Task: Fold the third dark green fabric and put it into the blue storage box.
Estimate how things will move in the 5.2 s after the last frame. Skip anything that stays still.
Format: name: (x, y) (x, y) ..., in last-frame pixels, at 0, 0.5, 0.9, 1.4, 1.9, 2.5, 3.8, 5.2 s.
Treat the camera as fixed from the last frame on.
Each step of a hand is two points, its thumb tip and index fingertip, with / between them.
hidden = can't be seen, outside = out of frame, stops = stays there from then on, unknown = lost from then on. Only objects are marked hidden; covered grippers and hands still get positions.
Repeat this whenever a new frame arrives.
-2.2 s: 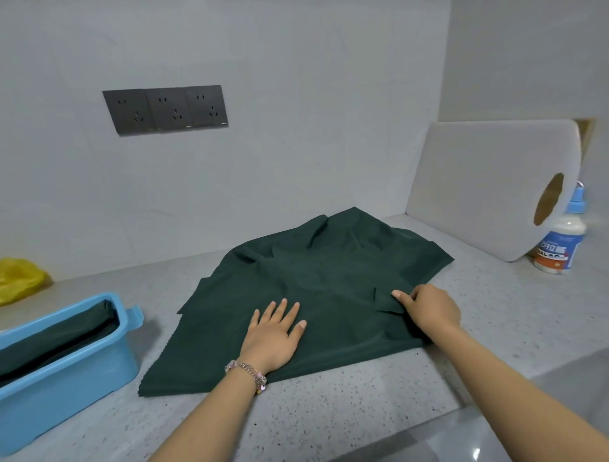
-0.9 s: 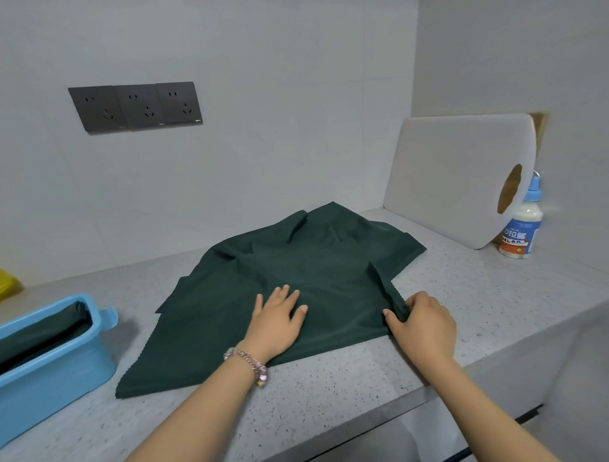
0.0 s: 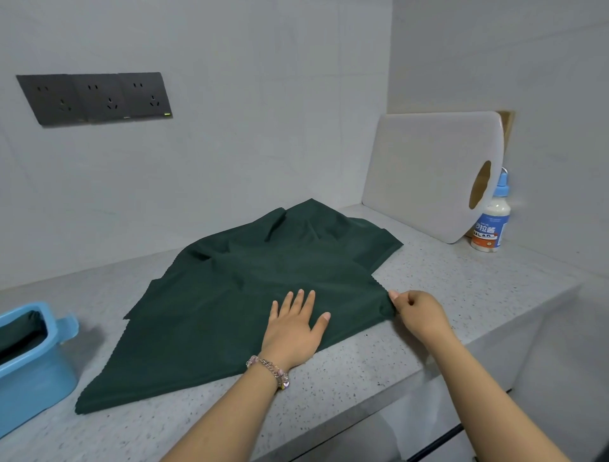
dark green fabric: (247, 314) (248, 315) (248, 315) (250, 318) (265, 310) (248, 316) (253, 328) (259, 331)
left hand: (325, 312)/(310, 287) (326, 312)/(310, 288) (325, 312)/(310, 288) (324, 310)/(312, 289) (244, 290)/(243, 277) (207, 262)/(205, 255) (156, 360)/(165, 354) (238, 318)/(244, 305)
right hand: (389, 289)/(403, 310) (393, 304)/(390, 306) (397, 298)/(405, 318) (397, 307)/(400, 306) (310, 282)/(308, 283) (258, 255)/(256, 245) (288, 343)/(281, 331) (283, 356)/(275, 345)

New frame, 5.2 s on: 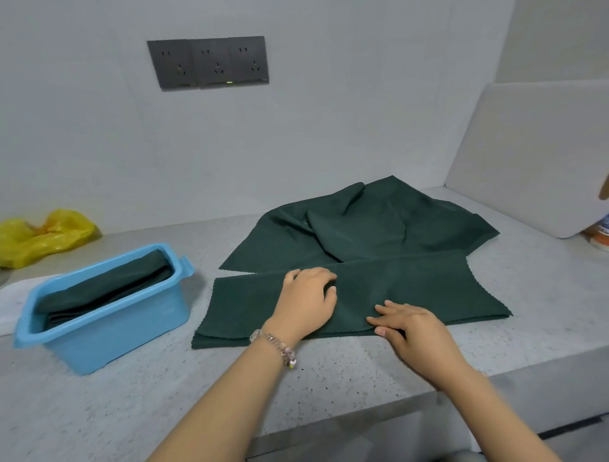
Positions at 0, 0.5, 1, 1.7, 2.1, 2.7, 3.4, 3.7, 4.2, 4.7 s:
dark green fabric: (350, 297) (359, 298) (361, 306) (346, 313) (356, 311) (356, 318) (375, 302) (387, 307) (405, 306) (397, 303)
left hand: (332, 282)/(336, 271) (355, 286)/(342, 262) (353, 286)/(343, 262) (306, 299)/(300, 275) (274, 306)/(259, 282) (235, 304)/(252, 290) (255, 258)/(245, 260) (305, 232)/(303, 238) (370, 274)/(363, 281) (352, 292)/(356, 277)
right hand: (374, 325)/(364, 313) (372, 321)/(369, 320) (384, 272)/(393, 254) (375, 282)/(372, 263) (337, 282)/(330, 256) (289, 298)/(283, 283) (308, 356)/(297, 290) (336, 268)/(332, 260) (389, 306)/(395, 293) (395, 308)/(382, 296)

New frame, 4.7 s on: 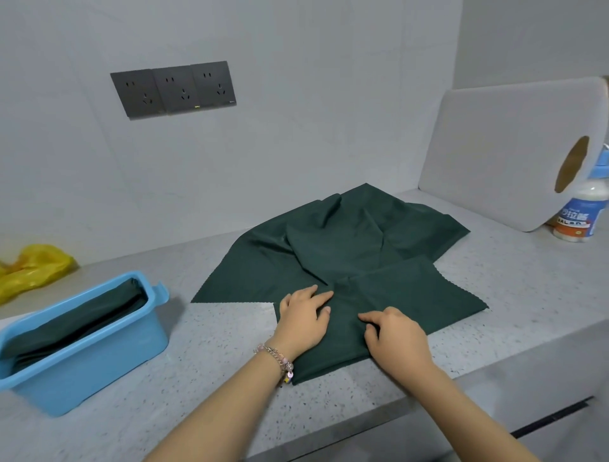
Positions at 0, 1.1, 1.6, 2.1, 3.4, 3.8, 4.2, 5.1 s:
dark green fabric: (371, 310) (274, 351) (280, 347) (273, 333) (282, 378) (280, 372) (278, 363) (272, 342)
left hand: (327, 303)/(332, 288) (238, 324)/(241, 329) (218, 322)/(219, 319) (223, 312)/(223, 313) (259, 352)/(260, 326) (274, 368)/(265, 327) (273, 359)/(274, 338) (232, 343)/(231, 350)
right hand: (369, 316)/(356, 304) (297, 300)/(290, 301) (302, 305)/(307, 299) (300, 303)/(300, 293) (277, 342)/(271, 323) (287, 360)/(279, 325) (274, 362)/(270, 347) (302, 332)/(328, 330)

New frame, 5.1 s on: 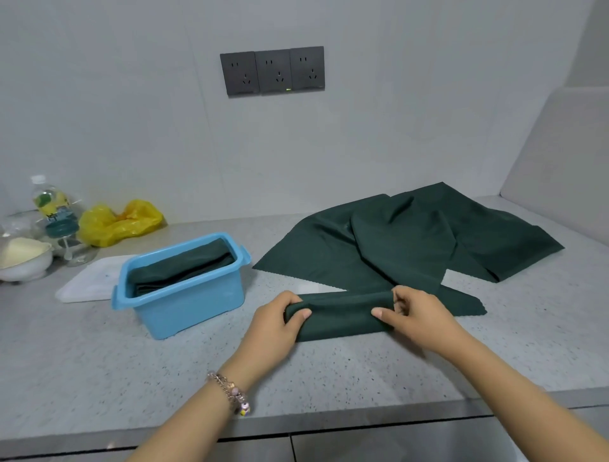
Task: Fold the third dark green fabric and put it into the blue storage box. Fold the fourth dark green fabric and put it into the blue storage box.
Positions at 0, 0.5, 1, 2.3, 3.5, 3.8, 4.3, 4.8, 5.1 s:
dark green fabric: (343, 314) (339, 309) (339, 306) (192, 265) (195, 271) (187, 265) (179, 259) stops
left hand: (306, 307)/(305, 314) (308, 284)/(300, 288) (305, 282)/(302, 290) (175, 270)/(158, 261) (179, 269)/(178, 263) (160, 251)/(172, 252) (195, 249)/(212, 246) (316, 273)/(328, 267) (335, 287)/(338, 271)
right hand: (371, 311)/(398, 315) (368, 287)/(379, 292) (373, 286)/(374, 281) (198, 259)/(205, 243) (195, 265)/(199, 261) (202, 250)/(202, 256) (228, 248)/(212, 240) (343, 278)/(332, 265) (370, 292)/(363, 276)

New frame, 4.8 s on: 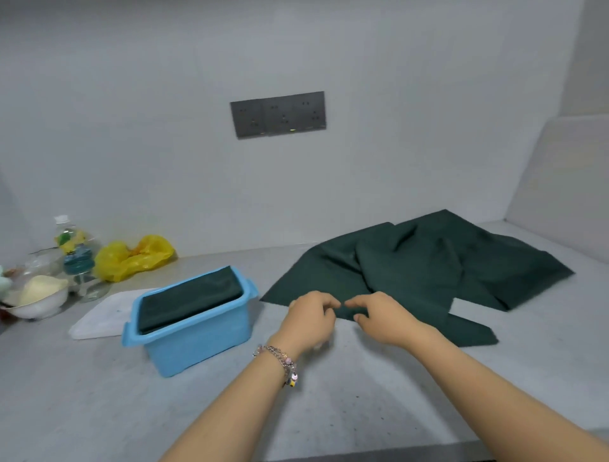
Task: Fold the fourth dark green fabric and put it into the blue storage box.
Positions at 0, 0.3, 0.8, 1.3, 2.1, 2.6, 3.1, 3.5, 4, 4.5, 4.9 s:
dark green fabric: (381, 271) (383, 278) (374, 299) (391, 309) (391, 323) (387, 332) (386, 333) (385, 329) (381, 331) (390, 335) (388, 349)
left hand: (327, 307)/(339, 301) (346, 321)/(348, 304) (366, 380)/(362, 345) (356, 396)/(355, 401) (303, 340)/(304, 336) (309, 321)/(310, 319) (343, 325)/(343, 309) (350, 337)/(346, 312) (353, 338)/(349, 314) (349, 309)/(346, 305) (340, 279)/(331, 274)
right hand: (354, 312)/(343, 299) (382, 326)/(375, 309) (400, 347)/(400, 351) (416, 380)/(430, 392) (378, 322)/(386, 321) (367, 316)/(371, 317) (371, 317)/(372, 317) (406, 317)/(410, 316) (470, 318)/(465, 308) (380, 322)/(377, 308) (382, 323)/(378, 306)

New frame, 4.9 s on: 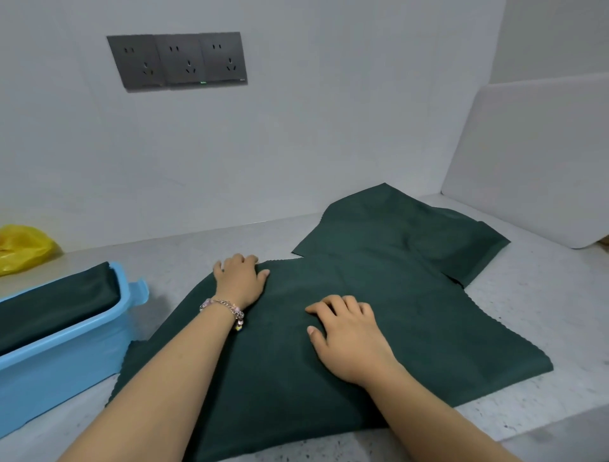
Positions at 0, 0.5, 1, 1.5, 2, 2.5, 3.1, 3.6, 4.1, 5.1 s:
dark green fabric: (328, 333) (331, 350) (333, 374) (333, 382) (333, 386) (325, 385) (315, 374) (315, 367) (326, 373) (350, 371)
left hand: (265, 267)/(256, 261) (274, 292)/(264, 292) (219, 414)/(190, 408) outside/(204, 408) (164, 459)/(197, 406) (216, 439)/(230, 396) (308, 350)/(289, 315) (305, 350)/(287, 314) (313, 350)/(297, 316) (213, 382)/(201, 340)
right hand: (309, 319)/(306, 298) (314, 304)/(317, 266) (327, 379)/(309, 360) (314, 424)/(292, 395) (310, 423)/(289, 390) (308, 431)/(286, 400) (341, 371)/(326, 367) (339, 325)/(333, 298) (360, 310)/(352, 284) (321, 337)/(314, 310)

